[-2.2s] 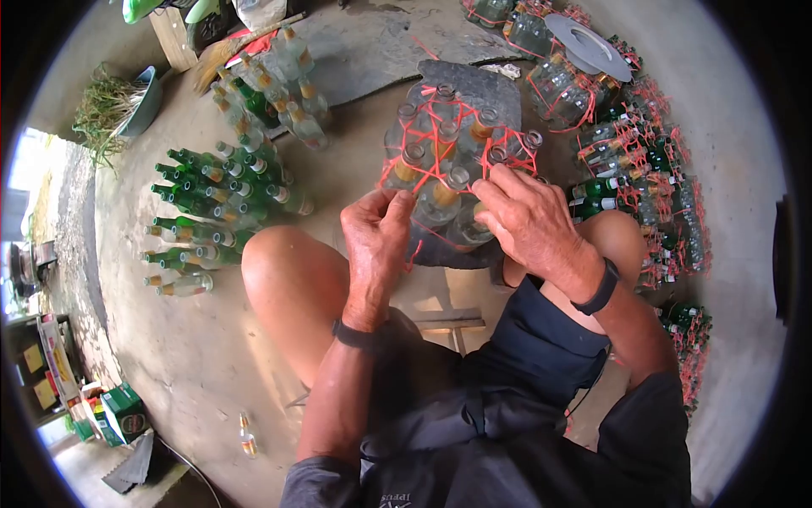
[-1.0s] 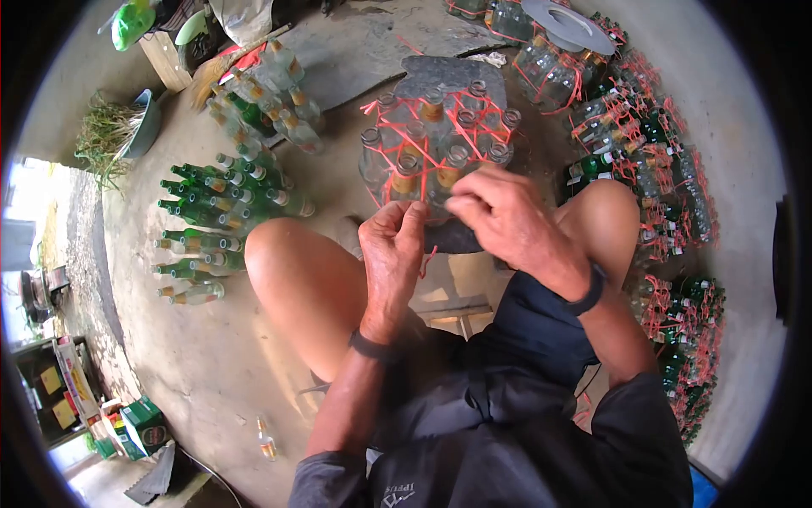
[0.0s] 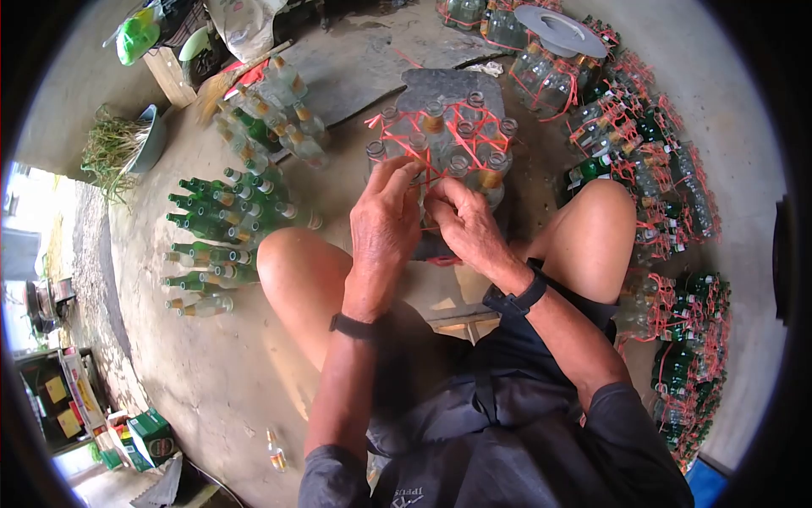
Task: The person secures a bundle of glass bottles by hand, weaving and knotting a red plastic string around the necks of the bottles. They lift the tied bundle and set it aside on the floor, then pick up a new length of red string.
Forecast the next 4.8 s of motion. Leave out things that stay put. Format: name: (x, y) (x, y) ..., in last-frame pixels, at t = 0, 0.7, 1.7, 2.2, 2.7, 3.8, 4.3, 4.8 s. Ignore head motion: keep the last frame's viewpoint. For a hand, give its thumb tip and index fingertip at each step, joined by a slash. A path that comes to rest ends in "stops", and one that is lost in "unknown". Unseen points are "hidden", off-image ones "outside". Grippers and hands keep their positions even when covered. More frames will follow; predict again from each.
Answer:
left hand: (412, 188)/(418, 163) (421, 186)/(426, 169) (426, 178)/(425, 168) (426, 175)/(423, 166) (426, 172)/(423, 166) (427, 172)/(423, 166) (424, 173)/(421, 165) (419, 173)/(418, 166)
right hand: (429, 199)/(428, 201) (430, 185)/(433, 195) (453, 138)/(464, 132) (438, 146)/(446, 143) (443, 139)/(443, 136) (447, 159)/(436, 149) (451, 163)/(434, 128) (448, 166)/(433, 130)

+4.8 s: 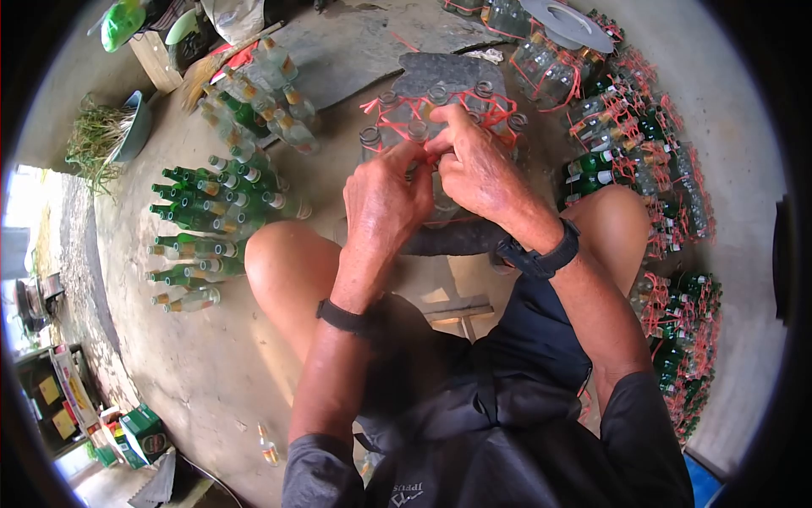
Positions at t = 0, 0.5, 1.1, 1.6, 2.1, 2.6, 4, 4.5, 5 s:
right hand: (455, 159)/(438, 120) (457, 161)/(436, 121) (446, 162)/(434, 130) (449, 154)/(431, 122) (474, 135)/(465, 122) (449, 176)/(448, 153) (448, 160)/(449, 151) (442, 146)/(444, 142) (443, 144)/(441, 143)

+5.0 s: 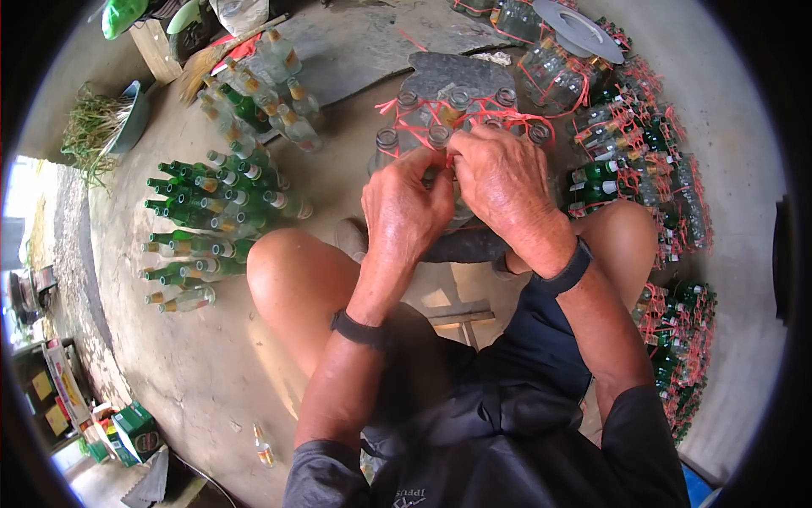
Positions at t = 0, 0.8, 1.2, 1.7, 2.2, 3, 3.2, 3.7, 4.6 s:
right hand: (463, 153)/(461, 151) (465, 160)/(454, 160) (463, 164)/(447, 164) (468, 165)/(448, 163) (466, 163)/(447, 166) (463, 157)/(447, 161) (464, 156)/(447, 158) (466, 156)/(455, 152) (464, 170)/(456, 165)

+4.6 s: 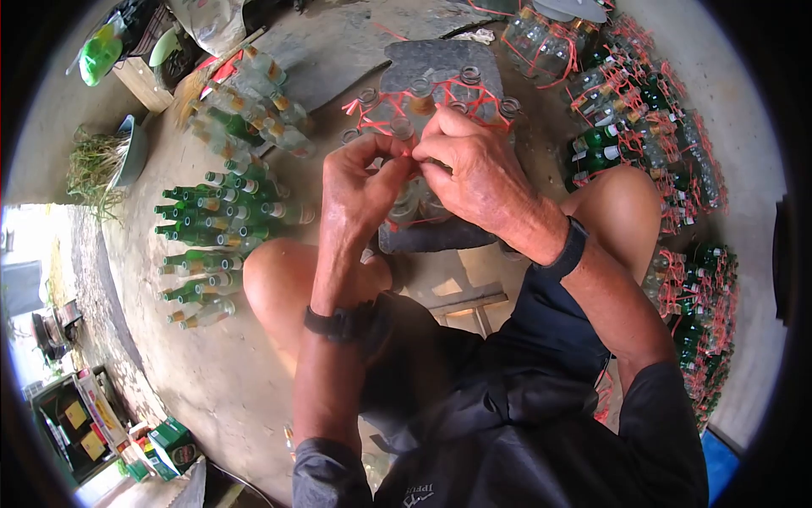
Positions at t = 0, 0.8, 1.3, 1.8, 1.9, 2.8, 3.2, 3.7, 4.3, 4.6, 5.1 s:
red plastic string: (410, 150) (409, 146) (409, 145) (412, 145) (412, 147) (414, 148) (418, 152) (423, 164) (425, 162) (422, 161) (421, 156)
right hand: (431, 159)/(422, 154) (430, 159)/(426, 156) (422, 161)/(431, 161) (423, 151)/(429, 152) (427, 150)/(432, 152) (430, 155)/(430, 154) (437, 172)/(436, 167) (435, 203)/(438, 200) (437, 206)/(439, 204) (433, 194)/(427, 214) (422, 202)/(431, 213)

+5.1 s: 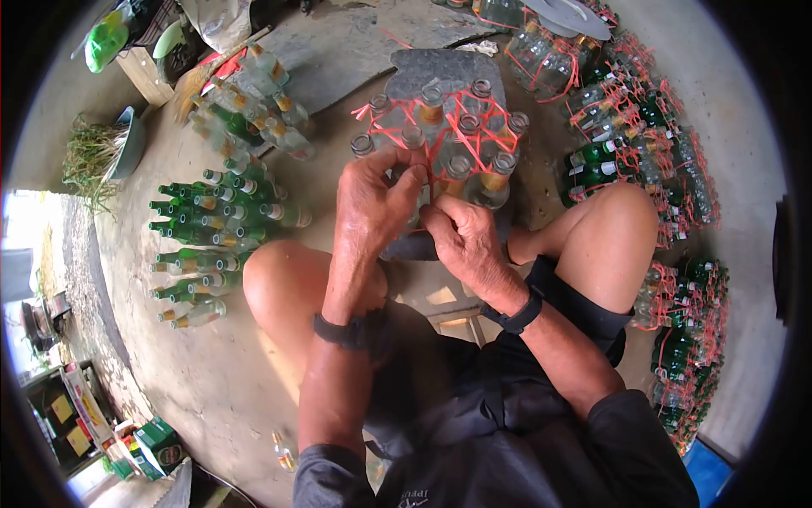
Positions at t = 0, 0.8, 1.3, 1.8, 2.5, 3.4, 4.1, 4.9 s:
left hand: (417, 169)/(419, 164) (417, 170)/(418, 164) (419, 169)/(421, 166) (414, 170)/(418, 163) (417, 172)/(421, 163) (415, 171)/(419, 164) (411, 167)/(407, 158) (389, 167)/(389, 161)
right hand: (429, 211)/(437, 222) (432, 216)/(440, 222) (433, 202)/(442, 215) (444, 196)/(465, 206) (454, 136)/(453, 135) (506, 105)/(504, 96) (523, 130)/(517, 122) (447, 114)/(447, 118)

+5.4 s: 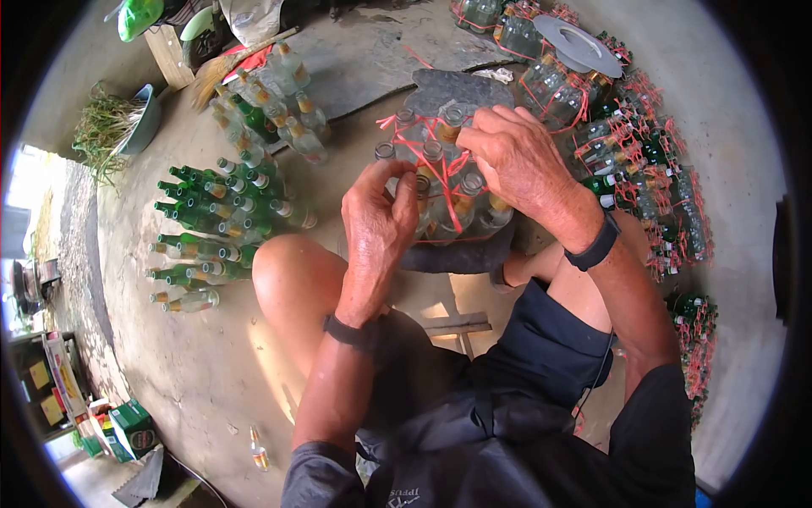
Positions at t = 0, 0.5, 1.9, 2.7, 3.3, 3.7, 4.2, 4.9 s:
bundle of clear glass bottles: (452, 170) (451, 170) (451, 168) (451, 169) (450, 168) (451, 172) (459, 174) (488, 157)
left hand: (409, 177)/(409, 172) (409, 175)/(409, 171) (399, 175)/(402, 176) (401, 178)/(402, 176) (404, 183)/(406, 177) (403, 179)/(406, 173) (416, 174)/(418, 167) (448, 154)/(451, 148)
right hand: (486, 149)/(481, 152) (450, 163)/(433, 151) (514, 114)/(491, 99) (497, 170)/(465, 134) (477, 153)/(423, 151) (471, 164)/(416, 159) (472, 171)/(433, 158) (510, 173)/(475, 148)

